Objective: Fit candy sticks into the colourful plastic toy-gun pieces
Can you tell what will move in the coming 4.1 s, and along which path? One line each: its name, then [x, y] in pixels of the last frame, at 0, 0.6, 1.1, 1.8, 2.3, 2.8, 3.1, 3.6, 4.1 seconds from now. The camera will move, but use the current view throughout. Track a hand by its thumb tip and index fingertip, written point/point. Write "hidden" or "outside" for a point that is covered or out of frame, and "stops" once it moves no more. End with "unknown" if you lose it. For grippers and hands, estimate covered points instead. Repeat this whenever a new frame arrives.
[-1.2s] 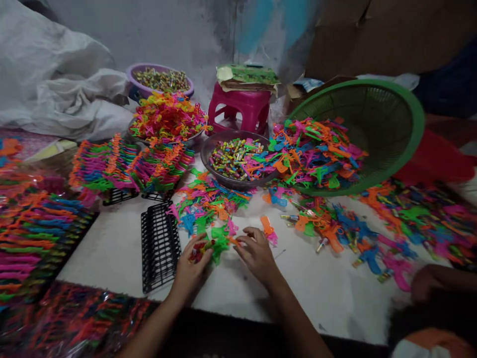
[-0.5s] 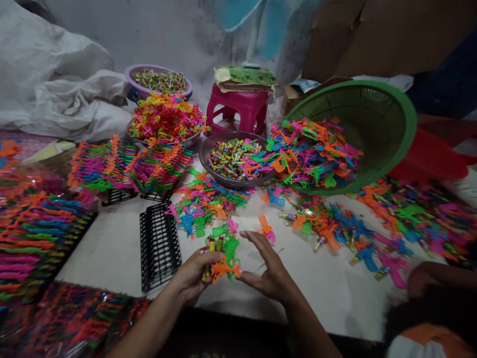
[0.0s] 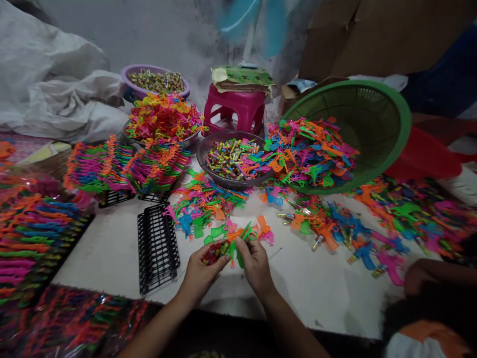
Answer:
first handful of candy sticks: [214, 254] [215, 260] [217, 264] [208, 252] [210, 250] [211, 249] [217, 255] [204, 249] [211, 253]
green toy gun with orange insert: [241, 242] [244, 244] [244, 245] [301, 224] stops
green toy gun with pink insert: hidden hidden hidden [229, 228] [233, 242] [235, 238] [236, 241] [283, 224] [283, 224]
left hand: [231, 256]/[227, 241] [231, 262]/[229, 249] [235, 268]/[233, 256] [220, 248]/[217, 247] [222, 239]/[226, 244] [227, 247]/[227, 244] [232, 256]/[232, 262] [215, 246]/[215, 244] [223, 249]/[221, 244]
right hand: [238, 239]/[240, 249] [240, 245]/[238, 252] [240, 248]/[239, 256] [232, 226]/[238, 224] [234, 251]/[232, 237] [237, 236]/[239, 245] [234, 243]/[233, 249] [251, 243]/[242, 231] [245, 243]/[243, 238]

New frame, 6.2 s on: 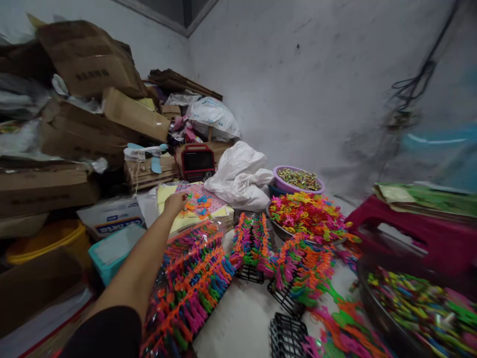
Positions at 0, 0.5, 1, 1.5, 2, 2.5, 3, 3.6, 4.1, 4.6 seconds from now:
first handful of candy sticks: hidden [211, 249] outside hidden outside outside outside outside outside outside

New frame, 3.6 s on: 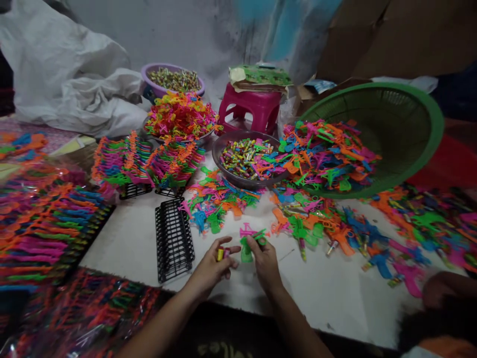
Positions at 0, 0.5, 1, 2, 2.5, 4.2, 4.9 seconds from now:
first handful of candy sticks: [220, 255] [221, 255] [217, 253] [220, 238] [222, 245] hidden hidden
green toy gun with pink insert: [250, 242] [243, 246] [286, 236] [297, 246] [297, 246] hidden hidden
left hand: [238, 257]/[233, 242] [234, 256]/[233, 252] [228, 250]/[228, 244] [225, 240]/[226, 234] [225, 247]/[230, 253] unknown
right hand: [247, 238]/[247, 245] [240, 242]/[242, 250] [286, 230]/[291, 238] [231, 238]/[234, 251] [231, 243]/[230, 252] [287, 187]/[282, 181] [233, 169]/[227, 163]

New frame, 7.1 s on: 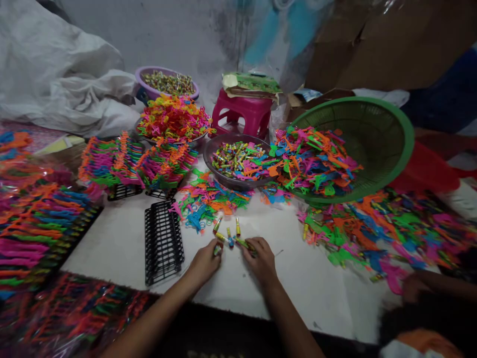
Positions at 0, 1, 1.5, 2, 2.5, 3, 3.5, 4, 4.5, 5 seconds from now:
second handful of candy sticks: [230, 244] [216, 263] [209, 253] [206, 253] [212, 250] [212, 242] [215, 251] [215, 255] [217, 260] [217, 249]
blue toy gun with orange insert: hidden [272, 195] [272, 195] [272, 195] [272, 195] [253, 221] [247, 236] [237, 240] [236, 242] [306, 224]
left hand: [221, 255]/[225, 247] [227, 267]/[230, 260] [222, 261]/[219, 249] [219, 251]/[217, 248] [227, 253]/[222, 246] [225, 244]/[223, 239] [227, 254]/[224, 244] [229, 259]/[227, 250] [234, 263]/[232, 260] [227, 251]/[222, 248]
right hand: [244, 246]/[243, 241] [234, 252]/[235, 249] [241, 242]/[241, 237] [240, 235]/[230, 228] [240, 225]/[235, 225] [250, 224]/[253, 212] [245, 232]/[247, 236] [235, 235]/[238, 240] [233, 238]/[235, 243] [265, 202]/[267, 197]

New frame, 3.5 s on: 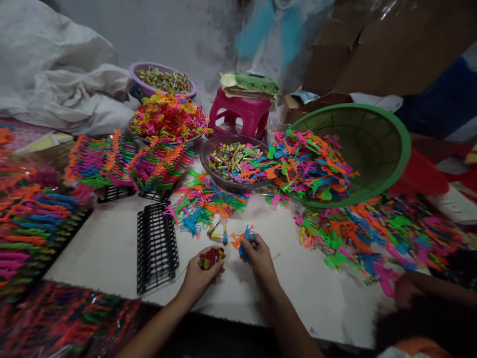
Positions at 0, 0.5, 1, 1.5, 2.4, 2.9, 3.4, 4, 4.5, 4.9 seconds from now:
second handful of candy sticks: [211, 258] [210, 262] [213, 267] [212, 254] [202, 259] [209, 264] [210, 268] [209, 260] stops
blue toy gun with orange insert: [244, 242] [234, 247] [233, 248] [303, 228] [303, 228] hidden hidden hidden hidden hidden
blue toy gun with orange insert: hidden hidden hidden hidden [246, 240] [230, 250] [227, 250] [288, 214] stops
green toy gun with blue insert: hidden hidden hidden hidden hidden [245, 241] [245, 241] [242, 237] [232, 244] [227, 245]
left hand: [223, 260]/[220, 249] [225, 266]/[223, 256] [230, 271]/[228, 267] [223, 257]/[217, 253] [216, 261]/[213, 254] [223, 265]/[222, 258] [221, 268]/[223, 260] [220, 257]/[216, 257] [222, 257]/[220, 249] [220, 259]/[219, 252]
right hand: [242, 238]/[244, 241] [232, 241]/[235, 246] [230, 244]/[232, 249] [263, 206]/[264, 200] [249, 238]/[254, 244] [231, 246]/[232, 250] [230, 249]/[230, 251] [250, 240]/[256, 229] [232, 245]/[233, 257] [229, 248]/[228, 258]

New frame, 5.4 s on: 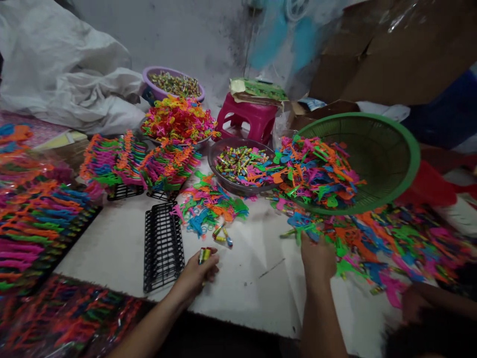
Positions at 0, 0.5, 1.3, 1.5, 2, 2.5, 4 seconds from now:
second handful of candy sticks: [206, 256] [205, 254] [206, 248] [211, 254] [213, 253] [213, 257] [217, 254]
green toy gun with blue insert: hidden [246, 217] [228, 246] [237, 261] [240, 244] [237, 242] hidden
left hand: [221, 254]/[218, 250] [219, 252]/[217, 248] [222, 246]/[219, 255] [225, 252]/[224, 255] [227, 252]/[227, 251] [231, 257]/[228, 258] [227, 252]/[228, 255]
right hand: [294, 230]/[298, 231] [250, 213]/[248, 218] [228, 260]/[224, 236] [237, 283]/[226, 248] [238, 241]/[233, 240] [234, 243]/[231, 244] [235, 249]/[235, 260]

